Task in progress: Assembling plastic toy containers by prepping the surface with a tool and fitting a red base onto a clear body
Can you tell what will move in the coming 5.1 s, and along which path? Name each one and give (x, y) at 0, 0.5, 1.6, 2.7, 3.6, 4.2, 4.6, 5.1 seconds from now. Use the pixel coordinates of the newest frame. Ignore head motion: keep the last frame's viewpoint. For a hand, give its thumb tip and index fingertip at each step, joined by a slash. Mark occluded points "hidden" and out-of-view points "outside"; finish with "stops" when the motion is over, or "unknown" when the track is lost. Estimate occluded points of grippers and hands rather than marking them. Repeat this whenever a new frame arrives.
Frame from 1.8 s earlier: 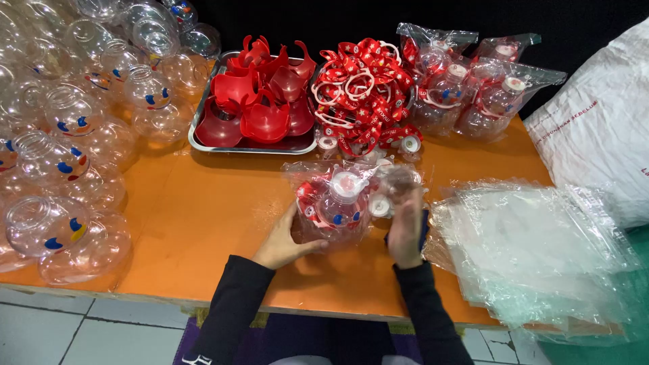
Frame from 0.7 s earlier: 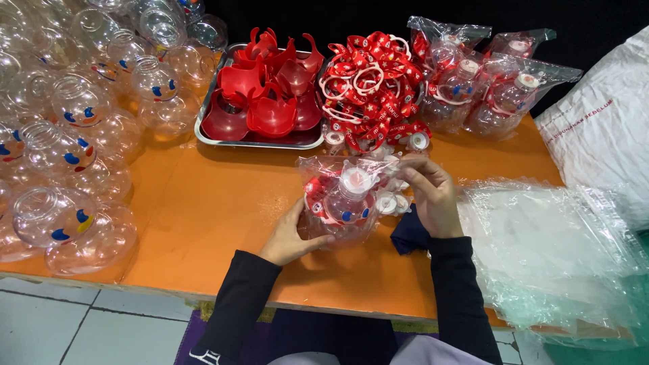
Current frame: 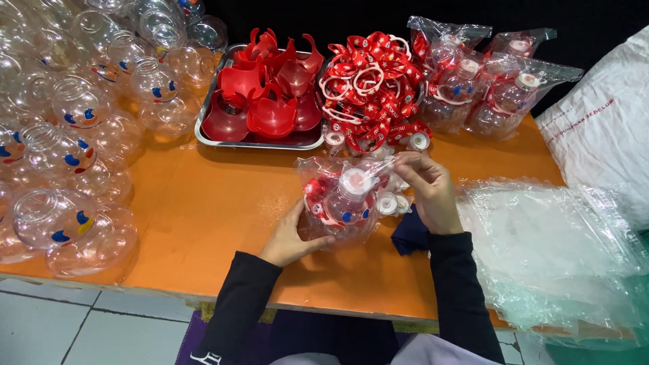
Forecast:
bagged clear snowman bottle with red strap: (342, 203) (340, 202) (341, 201) (337, 199) (407, 122) (535, 77) (525, 121) (512, 132)
left hand: (337, 242)/(320, 194) (336, 241)/(320, 196) (337, 241)/(320, 199) (333, 234)/(319, 193) (384, 173)/(361, 124) (341, 147)/(320, 128) (331, 153)/(316, 136) (331, 157)/(315, 140)
right hand: (399, 168)/(398, 166) (395, 165)/(393, 164) (393, 175)/(405, 129) (335, 229)/(378, 183) (372, 173)/(452, 121) (499, 112)/(557, 85) (495, 147)/(549, 131) (484, 155)/(532, 136)

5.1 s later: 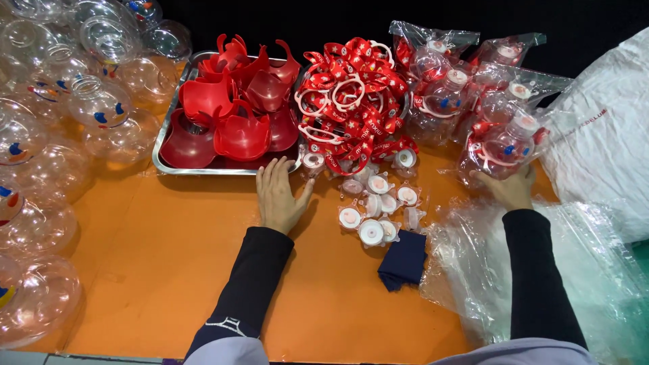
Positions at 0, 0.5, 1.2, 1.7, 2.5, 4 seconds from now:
bagged clear snowman bottle with red strap: (501, 147) (506, 147) (513, 149) (514, 149) (517, 151) (509, 158)
right hand: (473, 172)/(522, 151) (475, 172)/(495, 167) (486, 177)/(514, 173) (487, 178)/(521, 173) (487, 173)/(538, 170) (309, 214)/(318, 176)

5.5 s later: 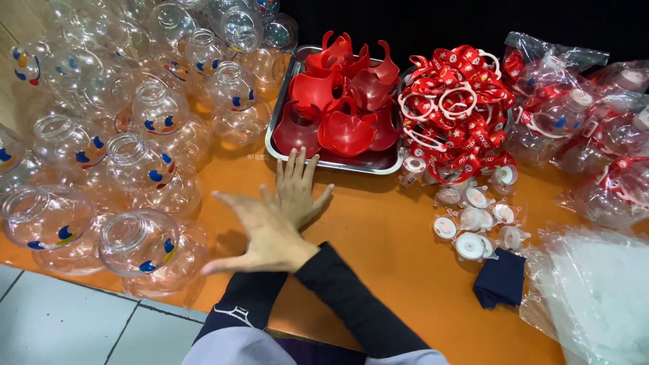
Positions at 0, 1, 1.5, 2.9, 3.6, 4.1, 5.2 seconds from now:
clear snowman bottle body: (152, 253) (245, 204) (356, 157) (351, 188) (348, 189) (344, 186) (371, 206)
folded navy cloth: (500, 278) (500, 278) (500, 278) (500, 278) (492, 259) (503, 251) (411, 227)
left hand: (333, 186)/(318, 156) (331, 183)/(317, 153) (326, 178)/(309, 145) (352, 228)/(334, 171) (347, 230)/(327, 175) (346, 229)/(324, 176) (389, 248)/(372, 203)
right hand: (206, 275)/(213, 193) (249, 248)/(273, 173) (339, 187)/(390, 153) (370, 230)/(392, 192) (468, 255)/(509, 243) (496, 260)/(507, 248) (412, 238)/(409, 207)

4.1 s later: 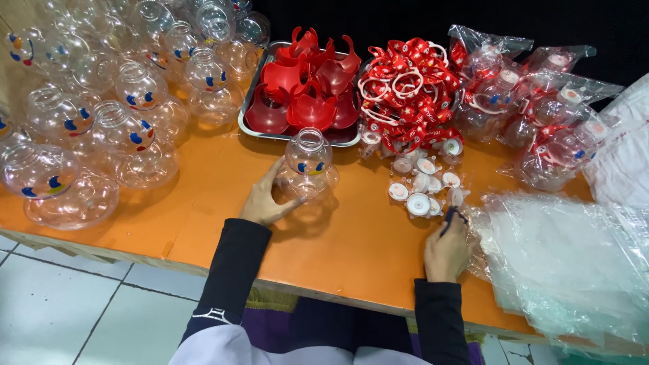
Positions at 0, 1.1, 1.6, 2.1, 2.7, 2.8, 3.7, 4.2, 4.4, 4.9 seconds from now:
clear snowman bottle body: (307, 167) (333, 184) stops
folded navy cloth: (451, 219) (362, 193) (348, 198) (342, 204) (356, 197) (362, 188) (359, 197) (362, 192) (342, 206) (348, 205)
left hand: (307, 201)/(286, 156) (345, 216)/(331, 178) (343, 214)/(325, 176) stops
right hand: (445, 226)/(455, 216) (362, 203)/(359, 177) (344, 210)/(343, 182) (338, 219)/(336, 189) (350, 207)/(352, 179) (368, 200)/(362, 177) (357, 205)/(356, 180) (363, 202)/(360, 177) (331, 224)/(333, 191) (336, 221)/(343, 186)

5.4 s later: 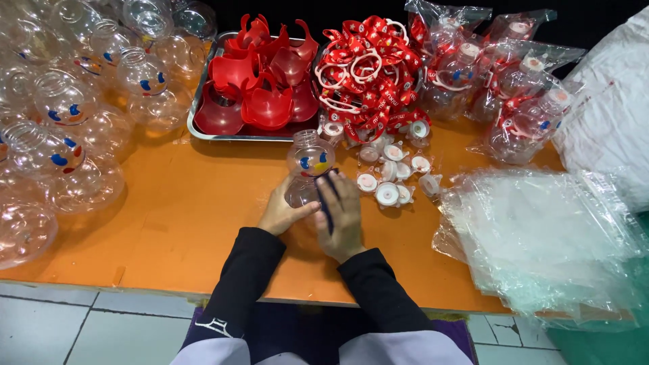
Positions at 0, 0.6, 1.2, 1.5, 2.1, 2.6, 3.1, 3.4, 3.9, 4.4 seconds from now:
right hand: (318, 210)/(320, 179) (318, 207)/(318, 179) (326, 207)/(325, 178) (320, 208)/(324, 177) (316, 209)/(312, 182) (317, 207)/(315, 180) (333, 204)/(326, 176) (310, 219)/(307, 192) (311, 218)/(311, 188) (336, 204)/(330, 175)

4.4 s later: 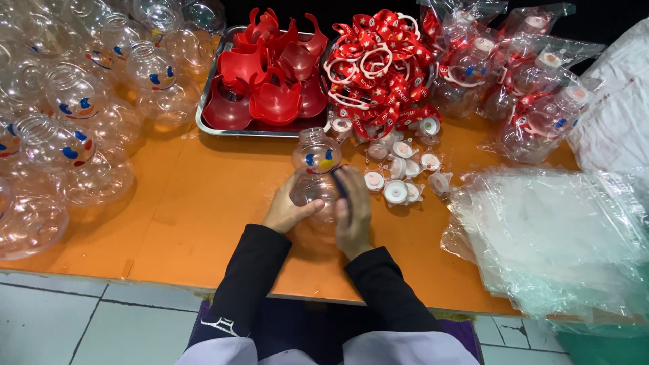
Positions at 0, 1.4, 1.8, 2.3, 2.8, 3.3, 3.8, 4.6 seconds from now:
folded navy cloth: (341, 191) (339, 195) (355, 180) (327, 188) (323, 196) (312, 197) (311, 197) (338, 184)
left hand: (324, 205)/(314, 170) (320, 206)/(318, 176) (301, 182)/(313, 165) (303, 183)/(313, 168) (306, 189)/(303, 162) (305, 179)/(308, 178) (300, 173)/(306, 174) (303, 181)/(309, 173)
right hand: (343, 202)/(337, 173) (335, 205)/(332, 177) (365, 190)/(356, 169) (324, 227)/(316, 197) (305, 223)/(300, 197) (294, 230)/(287, 204) (294, 228)/(287, 202) (337, 206)/(335, 174)

